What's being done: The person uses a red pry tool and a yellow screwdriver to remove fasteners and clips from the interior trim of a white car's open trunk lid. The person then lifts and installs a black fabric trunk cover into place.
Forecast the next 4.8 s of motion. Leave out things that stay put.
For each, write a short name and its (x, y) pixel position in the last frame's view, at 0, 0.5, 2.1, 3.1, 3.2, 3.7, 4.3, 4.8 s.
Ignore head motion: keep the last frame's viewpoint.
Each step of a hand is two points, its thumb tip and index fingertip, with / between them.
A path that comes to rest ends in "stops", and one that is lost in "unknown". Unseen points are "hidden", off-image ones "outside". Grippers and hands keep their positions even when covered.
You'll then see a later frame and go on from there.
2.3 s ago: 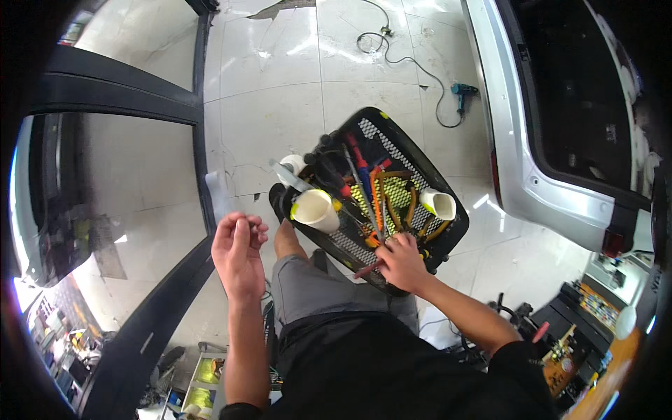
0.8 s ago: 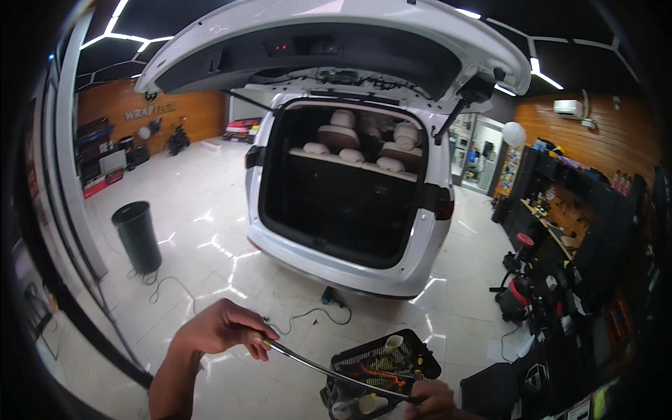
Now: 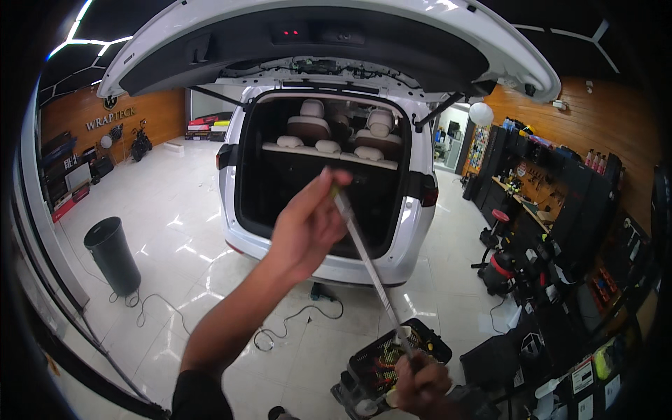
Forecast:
red T-handle socket wrench: (380, 289) (382, 116) (368, 64) (356, 38) (354, 41) (335, 38) (357, 33) (349, 43)
left hand: (318, 173)/(346, 181) (350, 35)/(371, 32) (351, 41)/(369, 40) (339, 48)/(342, 35) (339, 52)/(342, 38) (338, 59)/(327, 25) (321, 27)/(341, 17) (338, 45)/(342, 35)
right hand: (405, 365)/(409, 377) (375, 186)/(372, 213) (338, 83)/(337, 82) (334, 72)/(359, 33) (332, 64)/(351, 30) (321, 37)/(330, 29) (326, 39)/(331, 27) (318, 44)/(337, 35)

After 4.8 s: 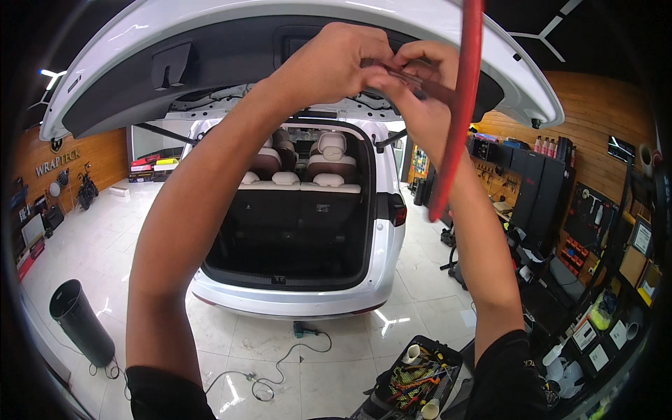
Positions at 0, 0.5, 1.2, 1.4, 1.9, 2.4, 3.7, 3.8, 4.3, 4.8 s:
red T-handle socket wrench: (410, 79) (405, 67) (421, 62) (427, 73) (419, 53) (424, 66) (409, 62) (410, 71) (405, 57) (426, 53)
left hand: (384, 76)/(390, 64) (378, 67)/(393, 59) (393, 72)/(402, 61) (398, 78)/(399, 57) (388, 63)/(397, 60) (394, 77)/(401, 59) (388, 71)/(387, 59) (382, 73)/(385, 60) (383, 69)/(400, 54) (371, 64)/(386, 58)
right hand: (376, 74)/(401, 67) (384, 67)/(401, 59) (393, 65)/(403, 50) (381, 64)/(407, 62) (399, 71)/(402, 40) (390, 72)/(397, 54) (374, 60)/(387, 49) (379, 68)/(383, 56) (380, 57)/(392, 50) (402, 54)/(400, 34)

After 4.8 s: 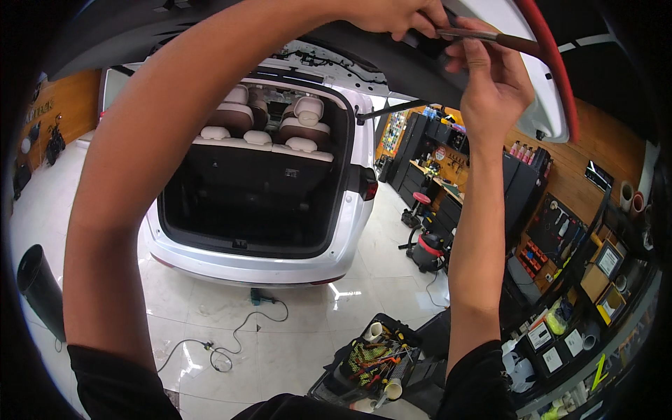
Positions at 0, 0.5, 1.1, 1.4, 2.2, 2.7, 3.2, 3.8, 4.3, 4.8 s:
red T-handle socket wrench: (478, 35) (459, 24) (468, 36) (481, 43) (510, 33) (497, 50) (500, 44) (504, 54) (498, 45) (575, 279)
left hand: (412, 23)/(426, 23) (432, 26)/(431, 17) (428, 29)/(434, 30) (432, 27)/(445, 27) (489, 25)/(493, 13) (474, 38)/(477, 30) (475, 33)/(484, 32) (476, 41)/(486, 39) (467, 30)/(476, 40) (498, 227)/(496, 212)
right hand: (457, 26)/(460, 7) (435, 17)/(447, 11) (452, 56)/(450, 59) (545, 87)/(565, 63) (598, 105)/(576, 41) (566, 63)/outside (539, 27)/(535, 50) (519, 69)/(514, 36) (501, 41)/(506, 40) (598, 359)/(596, 343)

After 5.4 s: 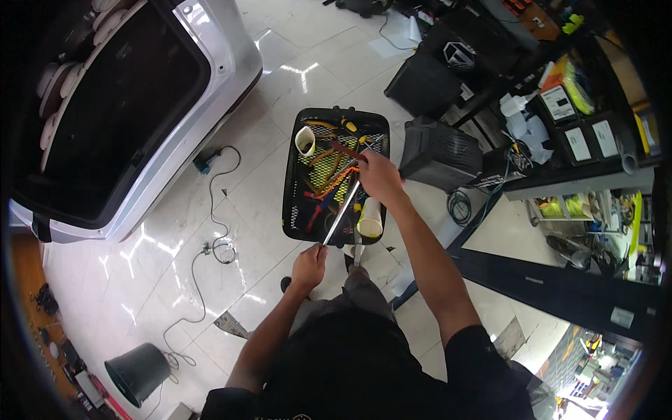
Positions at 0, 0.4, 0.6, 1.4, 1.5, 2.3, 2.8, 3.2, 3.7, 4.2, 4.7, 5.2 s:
red T-handle socket wrench: (346, 199) (340, 177) (389, 174) stops
black mesh tool cart: (336, 176) (336, 176) (339, 178) (346, 179) (351, 178) (345, 182) (350, 178) (377, 186) (379, 186) (387, 181) stops
white paper cup with yellow-green tape: (306, 141) (306, 141) (306, 141) (306, 141) (306, 141) (306, 141) (306, 141) (306, 141) (306, 141) (340, 181) (338, 140) (307, 130)
left hand: (324, 248)/(321, 247) (314, 224)/(310, 212) (310, 224)/(303, 209) (296, 231)/(291, 227) (292, 235)/(291, 227) (209, 245)/(213, 237) (322, 233)/(309, 243) (336, 257)/(331, 255) (189, 235)/(191, 238) (260, 147)/(265, 145) (346, 105)/(349, 109) (320, 83)/(329, 96)
right hand: (364, 162)/(366, 162) (361, 162)/(363, 153) (372, 190)/(371, 174) (384, 191)/(403, 179) (384, 192)/(407, 178) (390, 173)/(397, 178) (401, 164)/(408, 168) (412, 160)/(423, 155) (409, 162)/(420, 157) (353, 186)/(356, 180) (376, 136)/(362, 122) (366, 132)/(351, 118)

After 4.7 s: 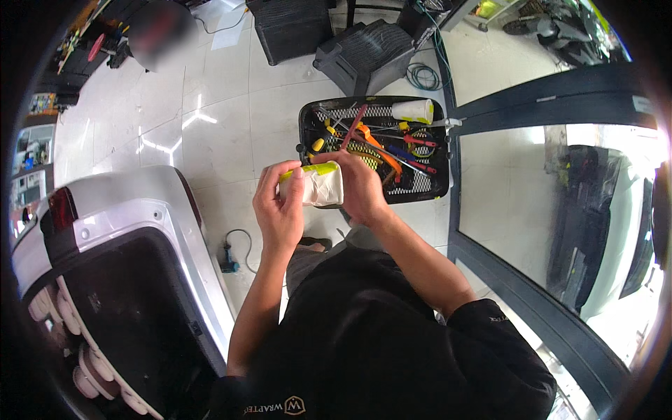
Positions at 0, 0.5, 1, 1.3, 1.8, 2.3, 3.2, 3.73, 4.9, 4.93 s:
white paper cup with yellow-green tape: (315, 185) (282, 200) (280, 202) (284, 201) (299, 200) (332, 197) (328, 206) (322, 213) (328, 223) (328, 223)
small round black plastic cap: hidden (330, 186) (330, 179) (323, 179) (330, 181) (362, 189) (342, 203) (345, 206) (343, 217) (343, 217)
left hand: (295, 171)/(297, 165) (251, 184)/(270, 176) (251, 188)/(266, 180) (270, 187)/(277, 179) (268, 184)/(287, 175) (294, 183)/(314, 175) (297, 191)/(318, 183) (291, 197)/(312, 189) (298, 206)/(322, 198) (298, 207)/(322, 199)
right hand: (344, 155)/(318, 156) (335, 165)/(309, 170) (332, 185)/(313, 170) (308, 187)/(299, 171) (326, 188)/(313, 175) (366, 202)/(348, 184) (351, 212)/(321, 197) (338, 216)/(319, 205) (345, 227)/(318, 214) (345, 228)/(318, 215)

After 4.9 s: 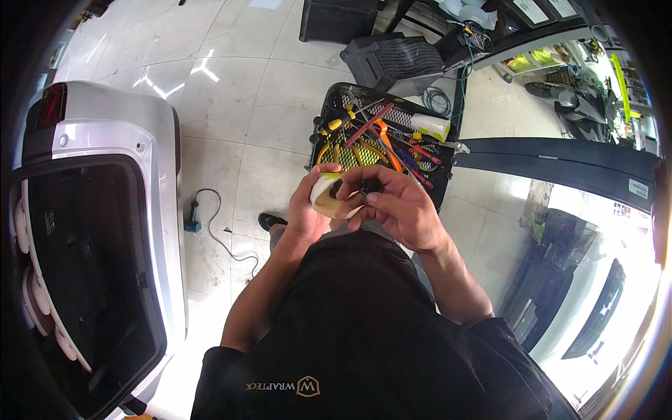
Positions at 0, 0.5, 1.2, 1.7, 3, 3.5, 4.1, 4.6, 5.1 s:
white paper cup with yellow-green tape: (332, 195) (346, 194) (350, 168) (334, 162) stops
yellow and black screwdriver: (339, 122) (339, 122) (339, 122) (339, 122) (163, 158) (147, 205) (162, 96) (163, 88) (109, 65)
small round black plastic cap: (371, 186) (356, 195) hidden hidden hidden hidden hidden hidden hidden
small metal screw: hidden hidden hidden (318, 194) (131, 86) (111, 135) (162, 19) hidden hidden
left hand: (310, 168)/(337, 168) (320, 168)/(344, 168) (294, 209)/(302, 208) (305, 181)/(318, 184) (124, 80)/(133, 81) (105, 123)/(113, 130) (163, 8)/(165, 16) (189, 2)/(189, 10) unknown
right hand: (370, 196)/(346, 177) (352, 210)/(375, 205) (359, 168)/(371, 174) (332, 172)/(328, 169) (140, 196)/(132, 149) (133, 252)/(121, 214) (125, 131)/(128, 82) (115, 112)/(137, 69) (59, 104)/(70, 94)

